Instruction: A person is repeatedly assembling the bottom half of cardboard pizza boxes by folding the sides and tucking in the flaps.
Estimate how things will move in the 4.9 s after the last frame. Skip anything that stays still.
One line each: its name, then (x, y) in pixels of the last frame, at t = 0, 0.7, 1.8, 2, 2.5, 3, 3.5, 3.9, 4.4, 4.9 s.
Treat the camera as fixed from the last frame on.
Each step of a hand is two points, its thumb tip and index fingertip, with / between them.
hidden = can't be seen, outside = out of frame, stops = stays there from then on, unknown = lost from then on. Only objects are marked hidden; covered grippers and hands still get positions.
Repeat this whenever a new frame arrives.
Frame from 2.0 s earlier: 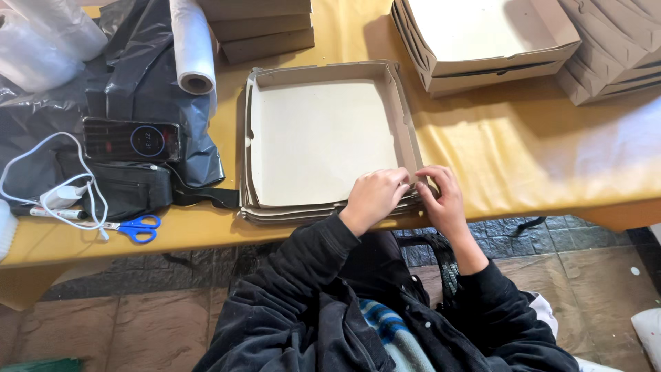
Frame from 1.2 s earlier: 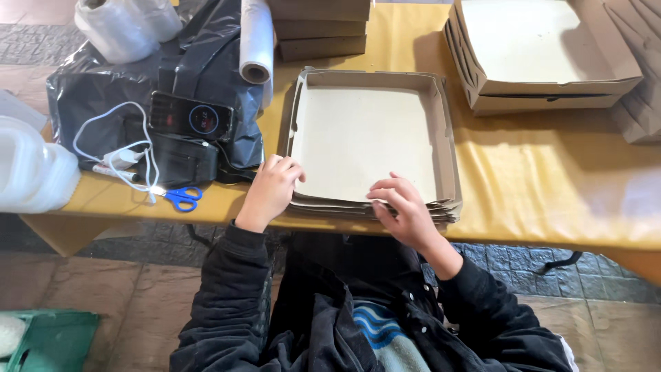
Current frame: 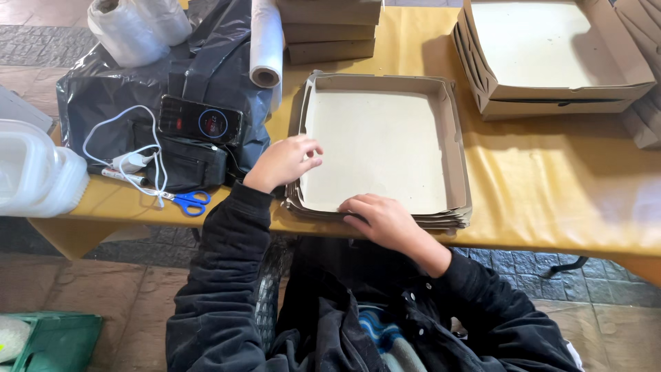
brown cardboard pizza box tray: (378, 148) (378, 148) (381, 148) (384, 147) (381, 146) (382, 146) (381, 145) (379, 144) (393, 139) (395, 139)
left hand: (321, 162)/(319, 158) (329, 87)/(329, 83) (349, 69)/(346, 67) (396, 83)/(394, 80) (449, 98)/(451, 93) (449, 95)/(449, 93) (443, 101)/(449, 89) (442, 98)/(454, 77) (509, 77)/(503, 83) (493, 63)/(495, 72)
right hand: (346, 218)/(343, 211) (352, 221)/(350, 212) (381, 221)/(380, 214) (398, 217)/(398, 213) (437, 212)/(437, 204) (458, 201)/(458, 192) (454, 200)/(456, 192) (461, 204)/(457, 193) (474, 207)/(460, 195) (474, 204)/(462, 194)

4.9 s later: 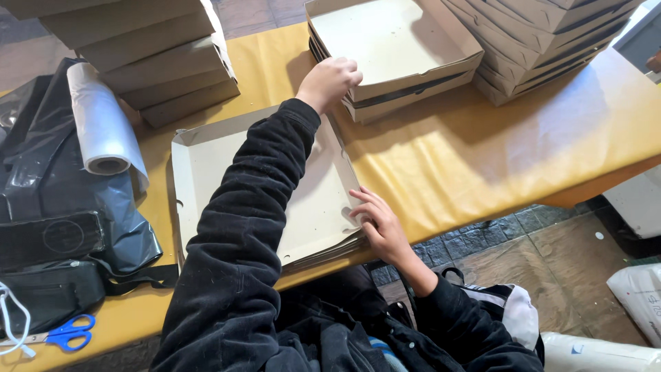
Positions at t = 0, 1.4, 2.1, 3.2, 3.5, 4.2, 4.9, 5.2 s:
brown cardboard pizza box tray: (390, 39) (394, 37) (391, 42) (392, 45) (393, 37) (406, 26) (308, 114) (295, 149)
left hand: (344, 78)/(348, 85) (350, 72)/(355, 73) (365, 90)/(356, 98) (362, 77)/(356, 82) (364, 70)/(358, 75) (327, 42)/(321, 50) (230, 175)/(227, 172) (215, 235)/(211, 234)
right hand: (366, 223)/(352, 218) (363, 218)/(356, 217) (362, 213)/(356, 214) (390, 171)/(389, 151) (390, 105)/(392, 73) (394, 95)/(399, 91) (398, 126)/(424, 97) (373, 162)/(400, 128)

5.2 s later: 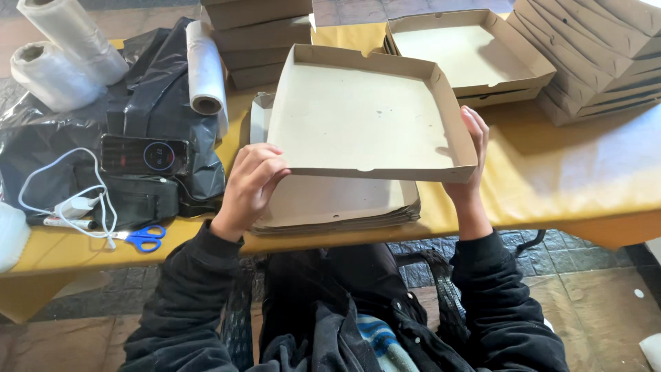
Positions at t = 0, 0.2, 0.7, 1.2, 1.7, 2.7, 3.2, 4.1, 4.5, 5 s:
brown cardboard pizza box tray: (367, 116) (336, 133) (319, 153) (329, 153) (323, 155) (319, 157) (320, 158) (307, 168) (319, 182) (326, 171)
left hand: (290, 170)/(288, 168) (266, 196)/(264, 195) (274, 214)/(269, 214) (321, 211)/(320, 204) (395, 194)/(397, 187) (300, 195)/(306, 191) (260, 201)/(265, 203) (232, 189)/(252, 182) (243, 200)/(240, 200) (267, 234)/(252, 227)
right hand: (431, 142)/(465, 112) (438, 168)/(449, 130) (400, 195)/(402, 179) (410, 188)/(411, 184) (404, 191)/(413, 170) (381, 194)/(388, 177) (279, 229)/(276, 215) (283, 235)/(275, 237) (351, 253)/(346, 252) (433, 197)/(426, 198)

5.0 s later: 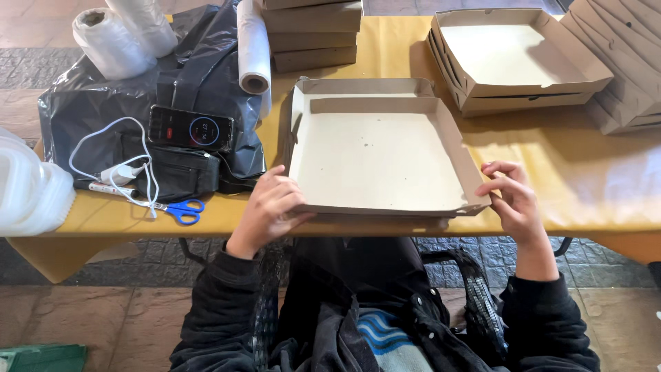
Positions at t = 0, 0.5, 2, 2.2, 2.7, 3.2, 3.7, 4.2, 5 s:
brown cardboard pizza box tray: (380, 157) (374, 148) (399, 131) (401, 130) (392, 136) (375, 138) (371, 138) (372, 143) (368, 145)
left hand: (315, 215)/(302, 207) (366, 226)/(369, 220) (438, 197)/(446, 193) (440, 195)/(447, 188) (380, 192)/(381, 191) (295, 188)/(298, 196) (311, 183)/(310, 185) (318, 194)/(316, 180) (333, 192)/(319, 166)
right hand: (487, 193)/(479, 193) (476, 183)/(494, 150) (458, 185)/(461, 158) (450, 188)/(457, 158) (459, 178)/(457, 146) (450, 180)/(446, 149) (449, 180)/(447, 154) (439, 182)/(440, 162) (400, 190)/(409, 165)

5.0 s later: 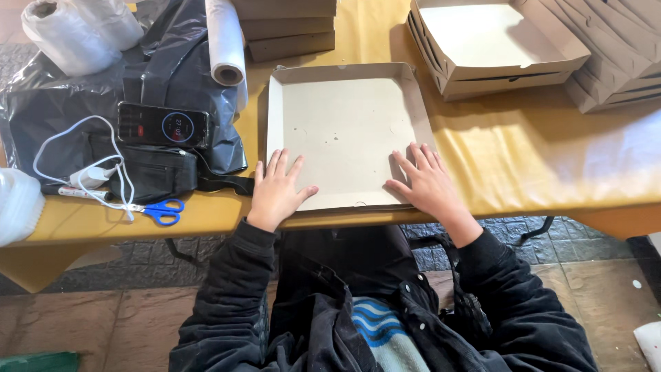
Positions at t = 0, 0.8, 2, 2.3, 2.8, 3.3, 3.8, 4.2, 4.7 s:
brown cardboard pizza box tray: (348, 137) (368, 134) (368, 144) stops
brown cardboard pizza box tray: (496, 35) (496, 35) (516, 26) (472, 31) (389, 88) (354, 130) (350, 136) (348, 136) (343, 138)
left hand: (318, 186)/(302, 159) (339, 191)/(331, 162) (410, 206)/(404, 187) (409, 206)/(403, 189) (407, 208)/(407, 199) (422, 200)/(428, 186) (421, 195)/(423, 186) (420, 186)/(424, 180) (344, 177)/(343, 173)
right hand: (385, 181)/(394, 154) (428, 154)/(428, 140) (474, 61)/(489, 64) (459, 87)/(475, 92) (427, 166)/(436, 162) (424, 201)/(423, 193) (429, 200)/(429, 187) (429, 199)/(428, 191) (432, 183)/(426, 174)

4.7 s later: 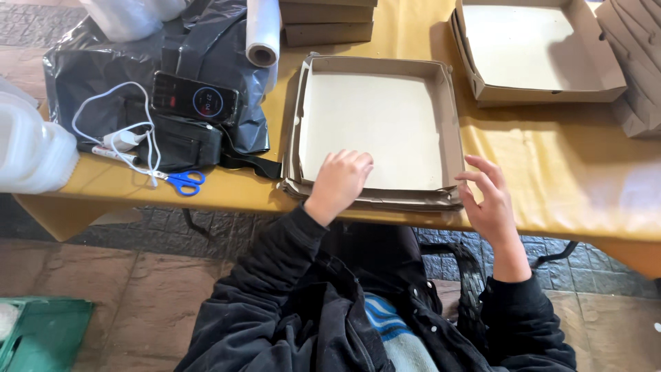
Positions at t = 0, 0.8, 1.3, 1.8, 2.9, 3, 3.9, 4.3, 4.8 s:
brown cardboard pizza box tray: (376, 129) (379, 130) (374, 130) (379, 135) (399, 143) (395, 140) (375, 108) (385, 112) (395, 116)
left hand: (371, 168)/(370, 165) (312, 165)/(319, 165) (318, 164)/(319, 160) (296, 147)/(311, 145) (329, 215)/(327, 222) (337, 223)/(336, 223) (426, 195)/(431, 190) (443, 184)/(448, 177) (425, 179)/(429, 164)
right hand: (462, 186)/(457, 176) (319, 189)/(319, 180) (325, 198)/(322, 191) (361, 192)/(349, 189) (486, 144)/(488, 129) (486, 133)/(482, 121) (442, 180)/(452, 144) (456, 183)/(467, 154) (481, 182)/(483, 151)

